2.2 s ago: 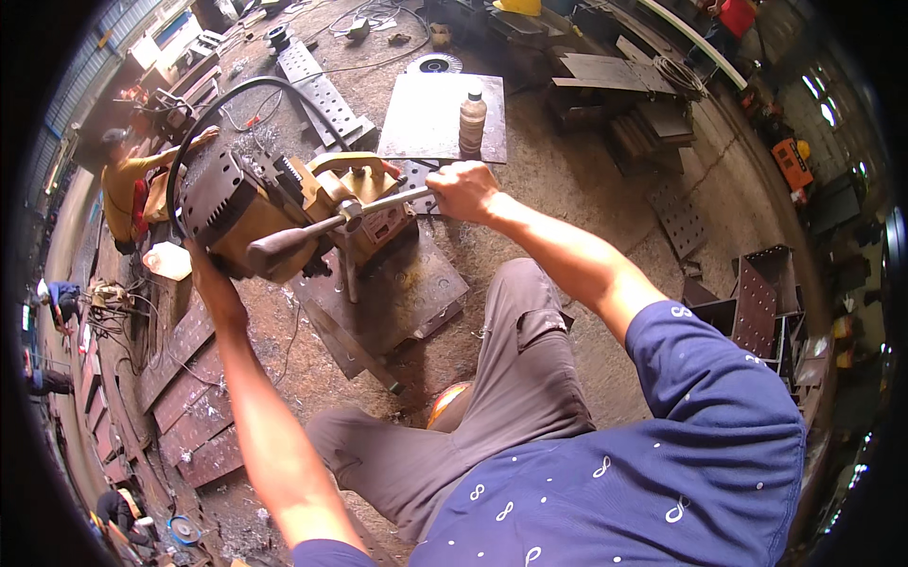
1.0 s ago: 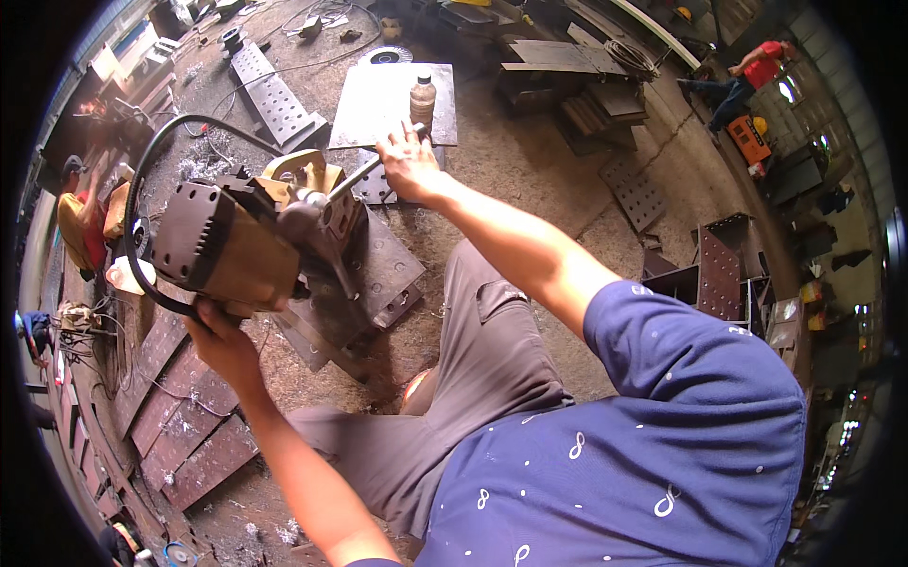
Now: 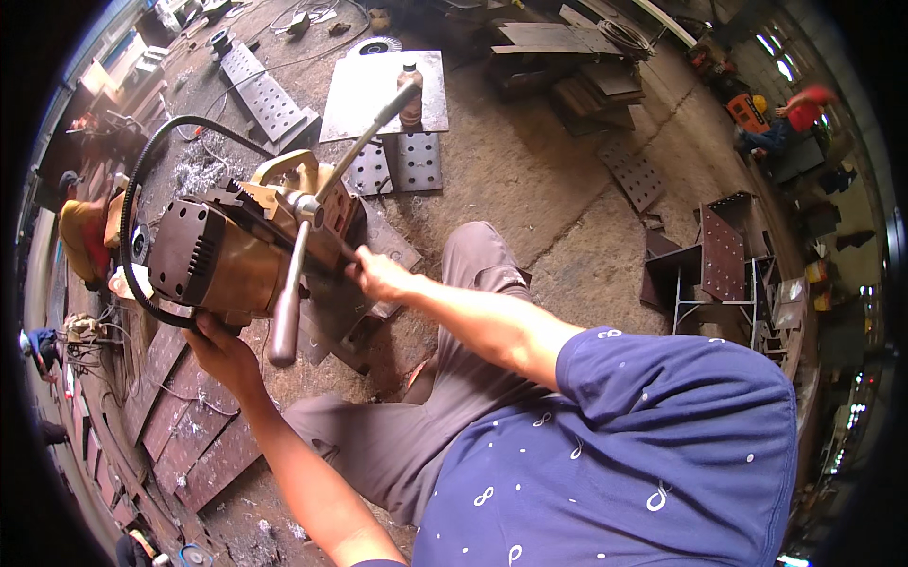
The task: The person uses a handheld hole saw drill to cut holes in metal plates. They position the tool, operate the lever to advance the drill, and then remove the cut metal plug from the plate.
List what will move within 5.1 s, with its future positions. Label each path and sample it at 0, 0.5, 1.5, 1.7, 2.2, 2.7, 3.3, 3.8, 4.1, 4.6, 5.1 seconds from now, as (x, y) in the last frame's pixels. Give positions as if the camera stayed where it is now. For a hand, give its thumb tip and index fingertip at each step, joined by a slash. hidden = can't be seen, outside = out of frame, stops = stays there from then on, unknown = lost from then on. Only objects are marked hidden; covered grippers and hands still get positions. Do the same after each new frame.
left hand: (198, 316)/(193, 306) (220, 320)/(214, 312) (218, 319)/(212, 309) (219, 318)/(213, 305) (219, 318)/(212, 306) (218, 319)/(209, 310) (221, 319)/(212, 307) (221, 319)/(212, 310) (221, 318)/(214, 310) (231, 312)/(222, 302) (235, 307)/(228, 300)
right hand: (349, 269)/(357, 254) (383, 157)/(370, 141) (390, 150)/(370, 135) (392, 151)/(373, 135) (363, 154)/(375, 122) (341, 156)/(349, 167) (343, 155)/(348, 164) (343, 154)/(346, 164) (344, 153)/(345, 166) (344, 169)/(354, 159) (307, 409)/(292, 375)

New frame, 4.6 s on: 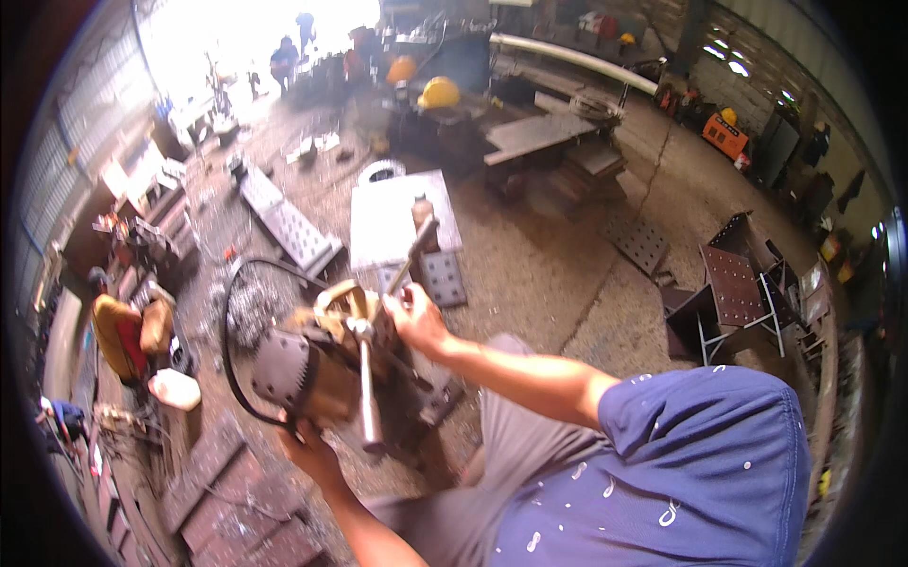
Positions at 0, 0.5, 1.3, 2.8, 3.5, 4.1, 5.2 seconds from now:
yellow magnetic drill with feed handles: (329, 357) (325, 350) (322, 363) (321, 379) (316, 376) (323, 356) (345, 339)
plastic coolant bottle: (424, 220) (424, 220) (424, 220) (424, 220) (424, 220) (424, 220) (458, 297)
long flat metal strip: hidden hidden hidden (379, 422) (349, 426) hidden (378, 436)
left hand: (299, 413)/(288, 404) (303, 409)/(293, 403) (310, 410)/(302, 406) (412, 443)/(407, 450) (383, 457)/(375, 460) (308, 462)/(302, 445) (374, 421)/(354, 420)
right hand: (393, 291)/(399, 281) (383, 486)/(367, 460) (408, 481)/(404, 453) (402, 472)/(406, 445) (403, 481)/(399, 455) (365, 461)/(340, 438) (434, 324)/(451, 313)

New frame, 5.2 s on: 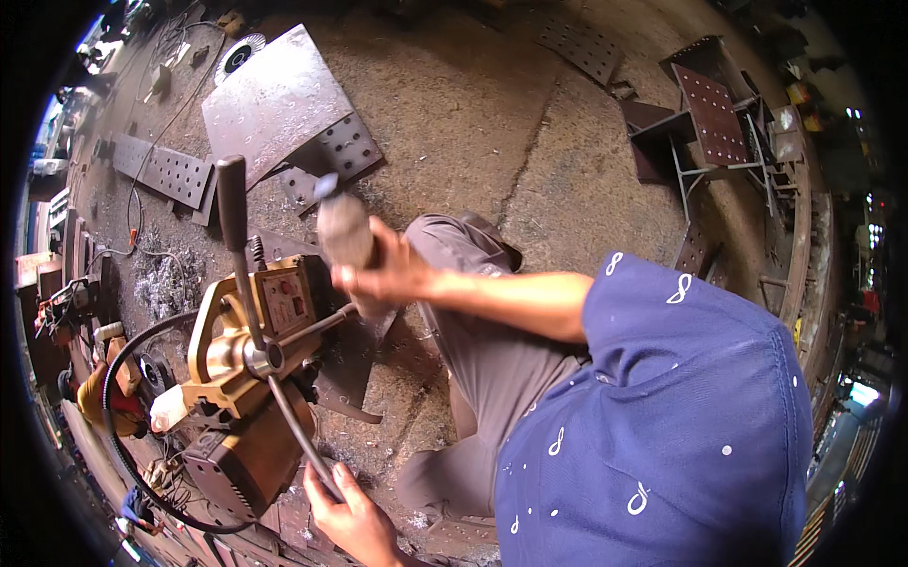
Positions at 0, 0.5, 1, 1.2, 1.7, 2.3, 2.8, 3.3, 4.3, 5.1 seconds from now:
yellow magnetic drill with feed handles: (248, 380) (256, 393) (256, 392) (257, 394) (254, 391) (247, 398) (238, 395) (239, 425) (229, 348) (235, 324)
plastic coolant bottle: (349, 244) (425, 422) (431, 428) (429, 426) (429, 415) (299, 119) (309, 56) (283, 104) stops
long flat metal strip: (345, 408) (345, 408) (345, 408) (345, 408) (345, 408) (345, 408) hidden hidden (343, 417) (357, 389)
left hand: (335, 466)/(316, 463) (331, 460)/(317, 454) (333, 459)/(318, 453) (332, 460)/(318, 454) (335, 463)/(315, 455) (350, 468)/(325, 459) (358, 460)/(329, 453) (312, 467)/(320, 443) (385, 434)/(392, 429) (404, 410)/(407, 406)
right hand: (337, 281)/(355, 236) (397, 433)/(416, 418) (402, 439)/(416, 425) (404, 436)/(416, 421) (409, 431)/(418, 415) (288, 130)/(295, 90) (291, 102)/(313, 64) (383, 508)/(349, 519) (317, 293)/(294, 266) (325, 274)/(292, 264)

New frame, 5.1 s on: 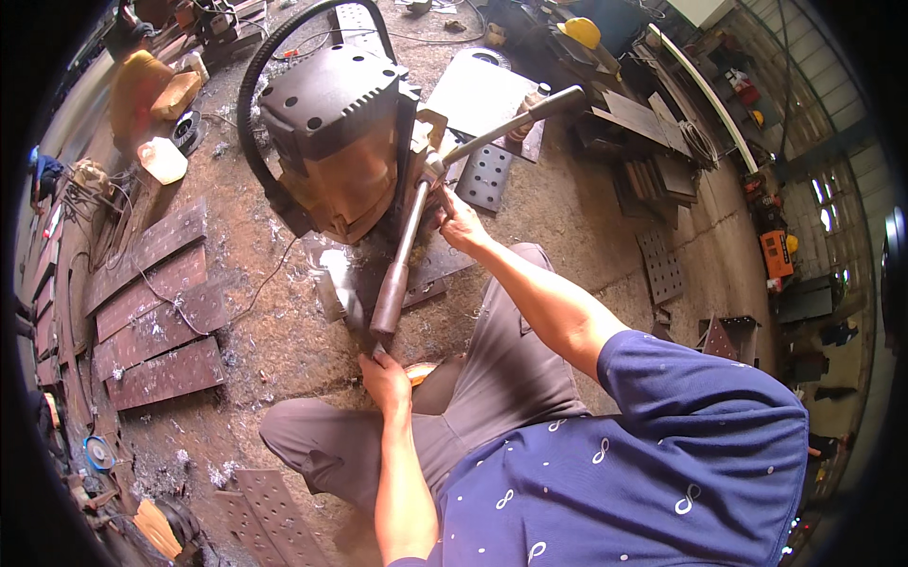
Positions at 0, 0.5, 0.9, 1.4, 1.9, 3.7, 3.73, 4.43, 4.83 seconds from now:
yellow magnetic drill with feed handles: (357, 156) (368, 149) (376, 142) (376, 154) (378, 154) (309, 176) (310, 176) (290, 185) (300, 189)
long flat metal strip: (348, 303) (343, 304) (375, 334) (231, 293) (308, 254) hidden hidden hidden hidden
left hand: (377, 347)/(377, 350) (374, 358)/(371, 361) (354, 368)/(353, 364) (268, 318)/(268, 322) (320, 265)/(315, 266) (195, 192)/(216, 190) (192, 189)/(214, 187) (181, 218)/(196, 219) (194, 217)/(212, 216)
right hand: (445, 210)/(438, 181) (445, 210)/(440, 179) (450, 210)/(449, 181) (449, 211)/(446, 181) (458, 216)/(456, 183) (457, 192)/(462, 195) (454, 198)/(460, 202) (433, 183)/(438, 188) (411, 217)/(455, 173)

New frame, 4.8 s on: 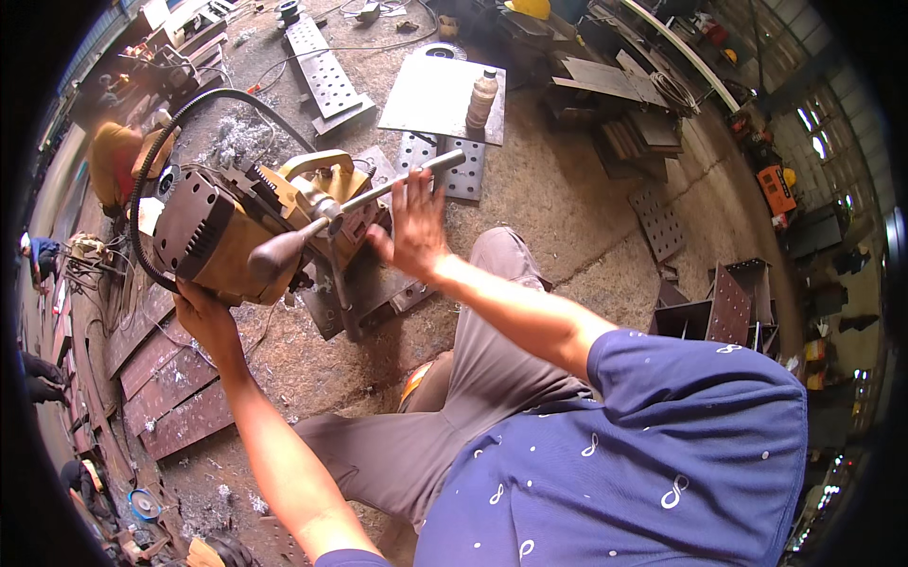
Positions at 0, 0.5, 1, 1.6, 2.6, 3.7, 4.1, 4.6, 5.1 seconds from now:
left hand: (178, 277)/(195, 272) (194, 282)/(206, 278) (194, 283)/(202, 279) (196, 284)/(205, 278) (199, 282)/(207, 275) (200, 284)/(208, 279) (201, 284)/(207, 285) unknown
right hand: (372, 230)/(401, 179) (421, 188)/(403, 169) (426, 183)/(403, 163) (408, 155)/(479, 142) (383, 162)/(385, 175) (381, 162)/(379, 173) (383, 161)/(375, 170) (218, 366)/(202, 326) (261, 401)/(271, 375)

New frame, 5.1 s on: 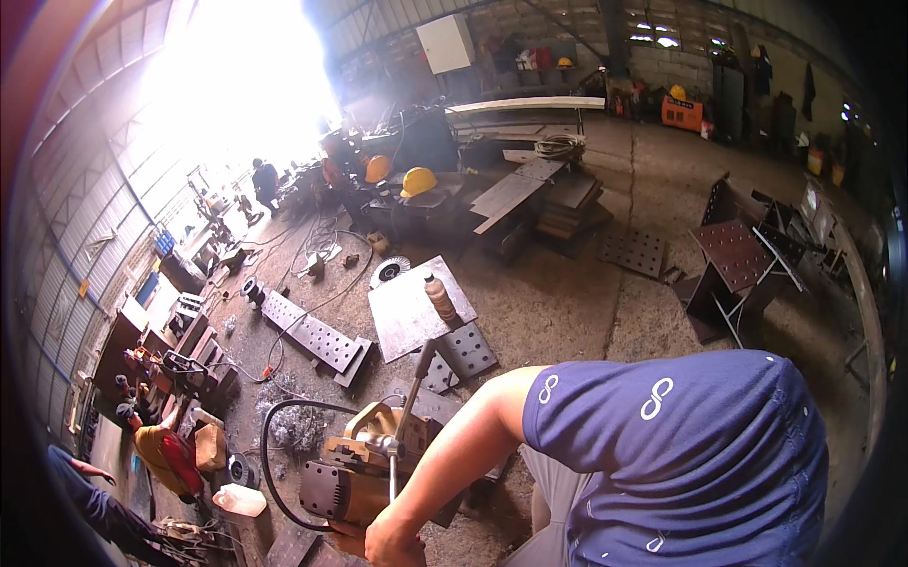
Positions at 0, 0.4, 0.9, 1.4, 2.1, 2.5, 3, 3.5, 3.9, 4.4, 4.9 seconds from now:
right hand: outside/(413, 558) outside/(421, 566) outside outside/(424, 559) outside/(421, 561) outside/(424, 564) outside/(424, 564) (429, 566)/(427, 560) outside/(426, 564) outside/(429, 561) outside/(419, 560)

